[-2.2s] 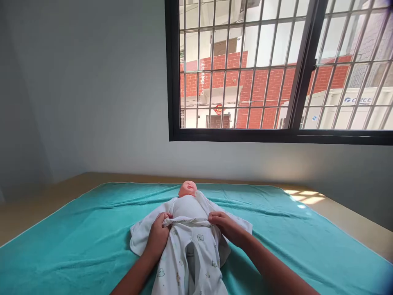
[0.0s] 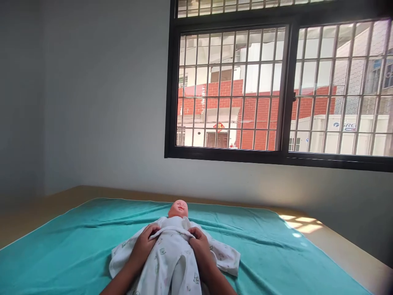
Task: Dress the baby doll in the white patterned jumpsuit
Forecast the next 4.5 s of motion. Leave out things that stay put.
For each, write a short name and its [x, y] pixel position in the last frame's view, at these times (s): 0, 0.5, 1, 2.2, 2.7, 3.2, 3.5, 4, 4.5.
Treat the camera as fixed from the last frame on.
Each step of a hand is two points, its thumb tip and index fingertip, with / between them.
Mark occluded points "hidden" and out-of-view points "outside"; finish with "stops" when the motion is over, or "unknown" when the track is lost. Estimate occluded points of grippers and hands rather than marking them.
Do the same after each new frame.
white patterned baby pants: [173, 260] [175, 263] [165, 273] [166, 270] [167, 265] [167, 274] stops
left hand: [161, 233]/[163, 231] [169, 234]/[168, 235] [167, 222]/[163, 228] [162, 226]/[161, 228] [158, 230]/[157, 233] [152, 245]/[150, 244] [159, 233]/[157, 237] [156, 228]/[153, 232] [153, 230]/[155, 231]

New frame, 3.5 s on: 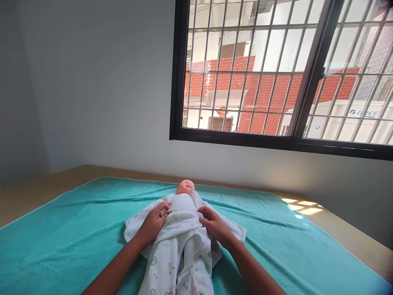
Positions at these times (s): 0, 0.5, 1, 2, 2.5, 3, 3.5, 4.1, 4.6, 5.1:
white patterned baby pants: [181, 246] [179, 245] [179, 246] [182, 236] [182, 238] [183, 240] [184, 242] [184, 241] [183, 247] [179, 245]
left hand: [170, 211]/[169, 214] [167, 206]/[163, 210] [164, 209]/[165, 209] [172, 227]/[173, 223] [177, 217]/[176, 218] [176, 222]/[173, 220] [158, 210]/[161, 214] [165, 206]/[166, 210] [180, 215]/[175, 219] [166, 208]/[164, 212]
right hand: [200, 220]/[197, 216] [193, 207]/[191, 210] [187, 196]/[186, 200] [205, 238]/[201, 230] [200, 224]/[203, 226] [200, 221]/[202, 219] [213, 213]/[211, 211] [205, 204]/[204, 204] [179, 203]/[184, 202] [175, 193]/[178, 194]

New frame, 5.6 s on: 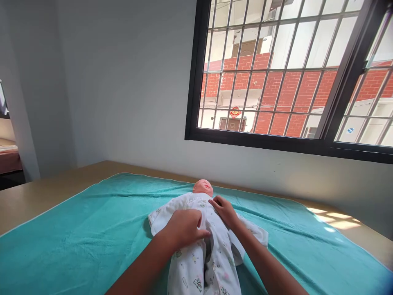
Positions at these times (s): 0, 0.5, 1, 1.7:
white patterned baby pants: [203, 250] [209, 249] [202, 241] [203, 244]
left hand: [208, 233]/[198, 228] [214, 222]/[207, 234] [184, 206]/[188, 204] [185, 202]/[186, 203]
right hand: [210, 199]/[214, 206] [216, 201]/[220, 209] [222, 213]/[222, 216] [222, 209]/[221, 211]

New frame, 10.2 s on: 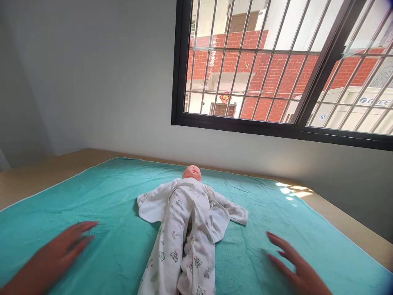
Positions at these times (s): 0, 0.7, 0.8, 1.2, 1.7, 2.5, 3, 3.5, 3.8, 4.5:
white patterned baby pants: [183, 229] [187, 217] [187, 217] [187, 219] [187, 220] [189, 220] [185, 223] [185, 229] [184, 230] [179, 237]
left hand: [109, 231]/[113, 223] [177, 187]/[177, 189] [176, 185]/[177, 190] [173, 182]/[176, 186] [171, 188]/[174, 188] [173, 231]/[180, 221] unknown
right hand: [263, 250]/[258, 233] [196, 182]/[198, 185] [196, 183]/[199, 187] [199, 180]/[201, 185] [208, 193]/[206, 190] [212, 247]/[202, 247] [200, 253]/[193, 257] [202, 255]/[195, 245] [202, 255]/[194, 242] [222, 236]/[217, 240]

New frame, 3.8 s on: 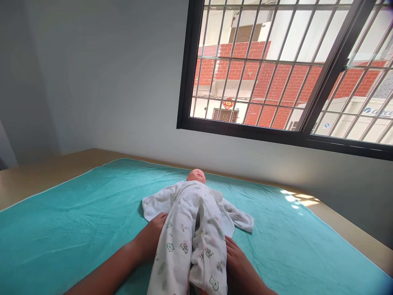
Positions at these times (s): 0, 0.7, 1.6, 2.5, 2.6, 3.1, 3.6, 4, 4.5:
white patterned baby top: [192, 188] [193, 191] [193, 197] [195, 204] [196, 204] [197, 206] [192, 212] [193, 215] [196, 212]
left hand: [177, 238]/[177, 236] [174, 236]/[179, 229] [151, 204]/[152, 203] [159, 195]/[156, 197] [170, 195]/[168, 197] [191, 197]/[192, 198] [193, 184]/[193, 188] [197, 174]/[195, 179] [201, 177]/[201, 180]
right hand: [209, 260]/[201, 246] [228, 241]/[223, 245] [226, 204]/[219, 195] [205, 245]/[197, 227] [205, 246]/[197, 228] [211, 236]/[207, 239] [197, 182]/[198, 188] [199, 183]/[200, 186] [208, 178]/[211, 182]

